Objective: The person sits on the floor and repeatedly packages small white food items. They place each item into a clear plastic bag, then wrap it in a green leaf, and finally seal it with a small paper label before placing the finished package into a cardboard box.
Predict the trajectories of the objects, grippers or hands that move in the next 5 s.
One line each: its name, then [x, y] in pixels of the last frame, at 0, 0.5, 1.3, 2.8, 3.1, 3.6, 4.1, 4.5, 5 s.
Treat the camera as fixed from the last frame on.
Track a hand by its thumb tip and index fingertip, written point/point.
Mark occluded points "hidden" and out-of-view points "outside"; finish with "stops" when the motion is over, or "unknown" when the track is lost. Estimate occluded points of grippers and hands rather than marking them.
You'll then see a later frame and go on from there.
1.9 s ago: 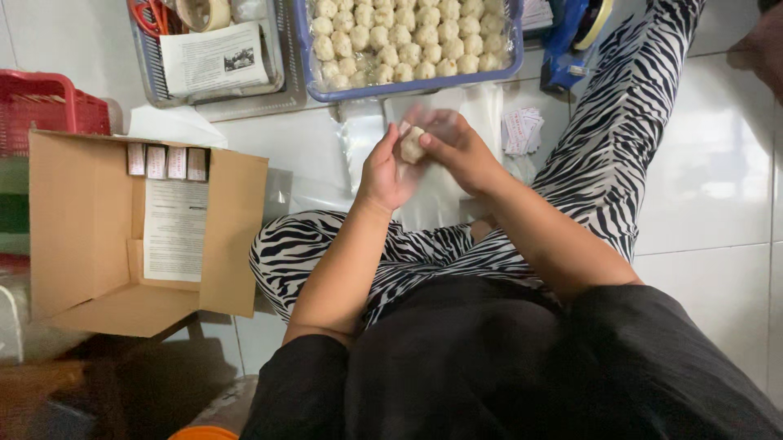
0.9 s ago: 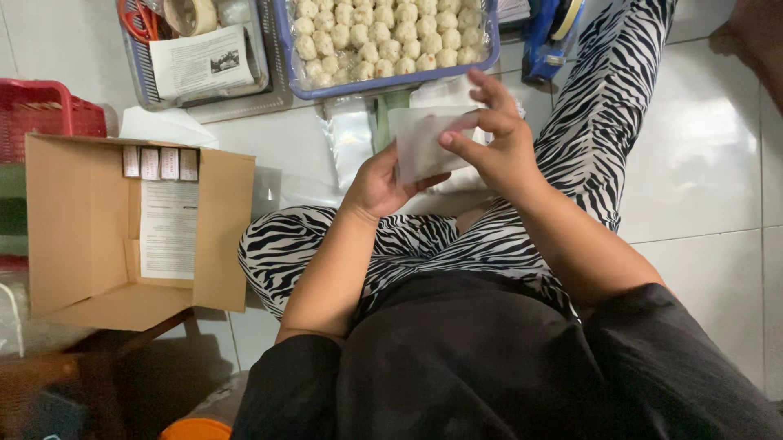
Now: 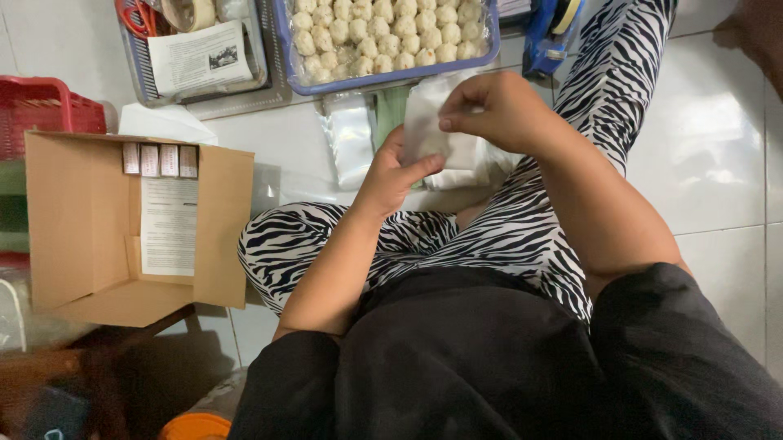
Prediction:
white food ball: [438, 132] hidden hidden [441, 147] [451, 137] [411, 127] [409, 135] [417, 145] [426, 149]
translucent plastic sheet: [439, 134] [433, 140] [431, 146] [443, 152] [452, 141] [411, 133] [410, 141] [417, 146] [426, 141]
green leaf wrapper: hidden hidden hidden [391, 142] [381, 140] [413, 148] [410, 150] [415, 162] [430, 139]
left hand: [439, 158]/[433, 122] [431, 147]/[431, 135] [433, 149]/[434, 143] [390, 132]/[368, 132] [379, 132]/[371, 124] [380, 132]/[401, 122] [413, 144]/[414, 132] [407, 145]/[417, 137] [427, 155]/[432, 138]
right hand: [444, 128]/[447, 100] [438, 127]/[440, 117] [434, 129]/[433, 124] [448, 148]/[449, 140] [453, 137]/[454, 130] [417, 132]/[421, 119] [420, 141]/[423, 126] [442, 153]/[407, 164] [432, 181]/[427, 164]

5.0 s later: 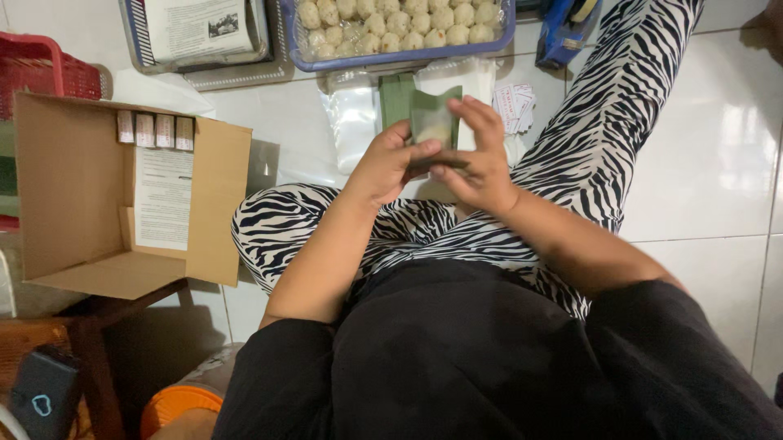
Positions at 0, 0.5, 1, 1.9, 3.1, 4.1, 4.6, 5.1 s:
green leaf wrapper: [436, 126] [445, 134] [442, 144] [425, 141] [451, 134] [430, 123] [427, 132] [425, 134]
clear plastic outer wrapper: hidden hidden hidden hidden [359, 128] [421, 130] stops
left hand: [432, 142]/[438, 124] [433, 138]/[443, 132] [432, 146]/[436, 133] [397, 137]/[417, 119] [354, 112]/[328, 113] [409, 162]/[421, 126] [421, 137]/[412, 122] [421, 144]/[418, 121]
right hand: [435, 170]/[431, 152] [458, 143]/[461, 119] [453, 142]/[450, 135] [439, 164]/[439, 131] [460, 138]/[454, 131] [440, 127]/[432, 119] [443, 135]/[434, 127] [439, 137]/[431, 128]

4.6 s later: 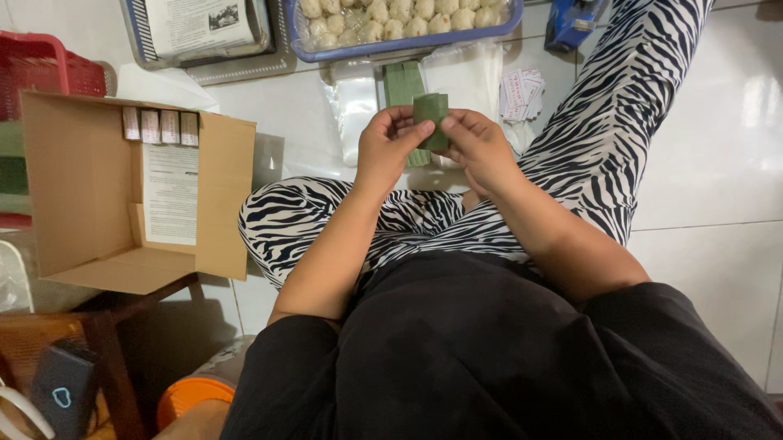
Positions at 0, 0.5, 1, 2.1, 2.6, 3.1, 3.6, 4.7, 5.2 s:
green leaf wrapper: [432, 121] [430, 123] [424, 128] [404, 117] [407, 120] [406, 120] [422, 132] [429, 142] [426, 147]
clear plastic outer wrapper: [431, 122] [429, 123] [424, 127] [406, 117] [410, 118] [409, 119] [422, 136] [430, 142] [430, 145]
white paper label with red print: hidden hidden hidden [431, 106] [413, 115] [411, 118] [423, 139] [429, 148] [426, 153]
left hand: [426, 126]/[417, 111] [426, 133]/[423, 110] [424, 135]/[413, 106] [396, 122]/[378, 96] [411, 123]/[384, 92] [414, 123]/[385, 88] [423, 136]/[421, 115] [423, 138]/[423, 115] [421, 142]/[426, 131]
right hand: [448, 124]/[439, 116] [445, 126]/[436, 117] [435, 129]/[431, 122] [444, 107]/[449, 104] [424, 120]/[429, 111] [426, 117]/[426, 112] [453, 104]/[419, 115] [437, 134]/[438, 120] [437, 146]/[446, 114]

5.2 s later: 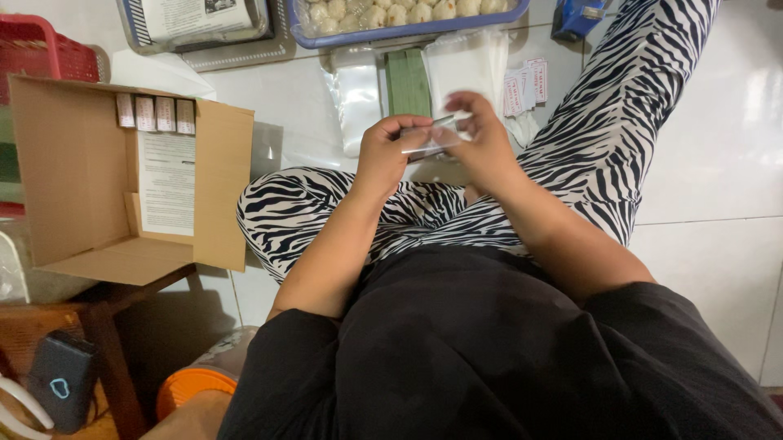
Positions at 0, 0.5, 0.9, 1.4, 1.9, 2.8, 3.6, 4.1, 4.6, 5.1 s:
green leaf wrapper: [428, 138] [426, 142] [433, 136] [434, 137] [422, 139] [411, 129] [429, 127] [427, 114] [425, 118] [430, 135]
clear plastic outer wrapper: [432, 136] [425, 138] [433, 136] [434, 137] [422, 137] [412, 125] [429, 126] [426, 111] [421, 115] [430, 135]
white paper label with red print: [428, 144] hidden hidden hidden hidden hidden hidden [421, 104] [417, 111] [419, 123]
left hand: [424, 132]/[429, 121] [417, 122]/[431, 124] [434, 152]/[431, 126] [433, 151]/[426, 124] [421, 148]/[399, 107] [410, 136]/[389, 96] [427, 144]/[420, 111] [421, 137]/[414, 124] [418, 137]/[421, 129] [426, 148]/[416, 121]
right hand: [440, 137]/[450, 104] [442, 152]/[435, 131] [447, 146]/[450, 127] [444, 142]/[443, 126] [574, 10]/[589, 2] [580, 24]/[581, 28] [443, 127]/[462, 52] [464, 119]/[470, 94] [438, 124]/[460, 69] [436, 138]/[456, 84]

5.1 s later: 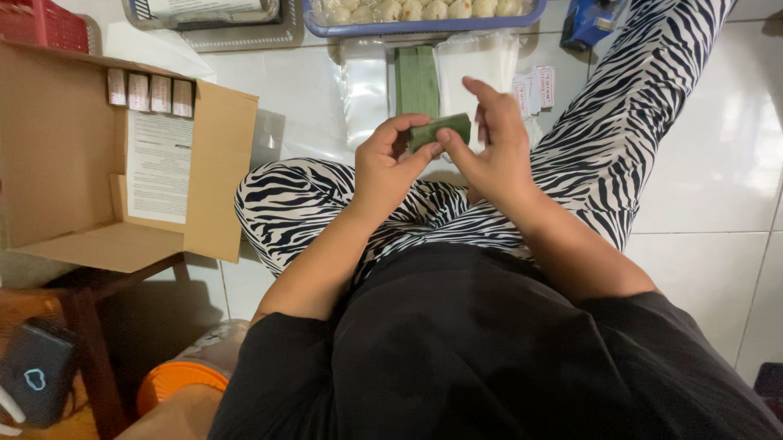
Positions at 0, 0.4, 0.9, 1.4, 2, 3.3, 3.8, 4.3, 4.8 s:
green leaf wrapper: [439, 133] [444, 138] [435, 146] [164, 106] hidden hidden hidden hidden hidden
clear plastic outer wrapper: [439, 133] [444, 137] [435, 142] [161, 107] hidden hidden hidden [210, 153] hidden
white paper label with red print: [433, 120] [434, 129] [435, 140] [159, 106] hidden hidden hidden [210, 153] hidden
left hand: [435, 147]/[426, 118] [443, 157]/[435, 117] [429, 178]/[423, 120] [184, 113]/[151, 100] [218, 151]/[212, 155] [204, 142]/[202, 146] [215, 147]/[211, 149] [214, 132]/[209, 134] [220, 116]/[215, 126]
right hand: [445, 137]/[469, 84] [465, 138]/[451, 114] [448, 170]/[444, 115] [445, 137]/[437, 78] [474, 107]/[482, 59] [509, 115]/[519, 115] [521, 98]/[529, 102] [522, 93]/[534, 96] [516, 96]/[528, 97]

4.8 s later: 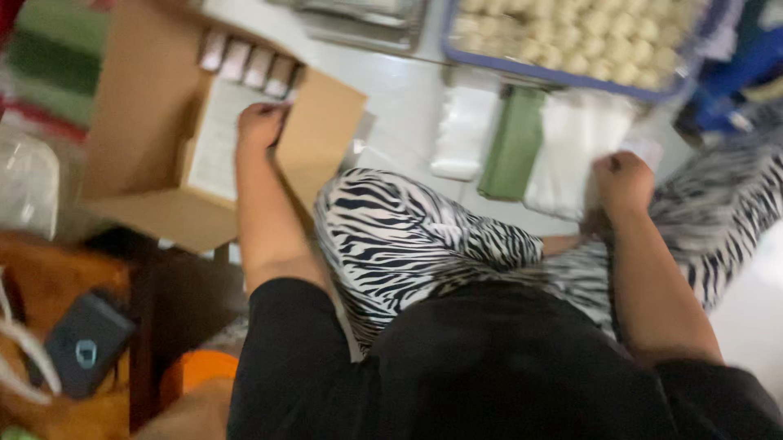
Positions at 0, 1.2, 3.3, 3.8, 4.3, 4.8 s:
translucent plastic sheet: [575, 153] [572, 197] hidden [554, 50] [553, 41] hidden
left hand: [293, 96]/[282, 104] [552, 168]/[542, 163] [532, 249]/[535, 220] [530, 252]/[518, 235] [540, 254]/[545, 220] [540, 257]/[530, 236]
right hand: [597, 153]/[606, 157] [581, 163]/[562, 161] unknown

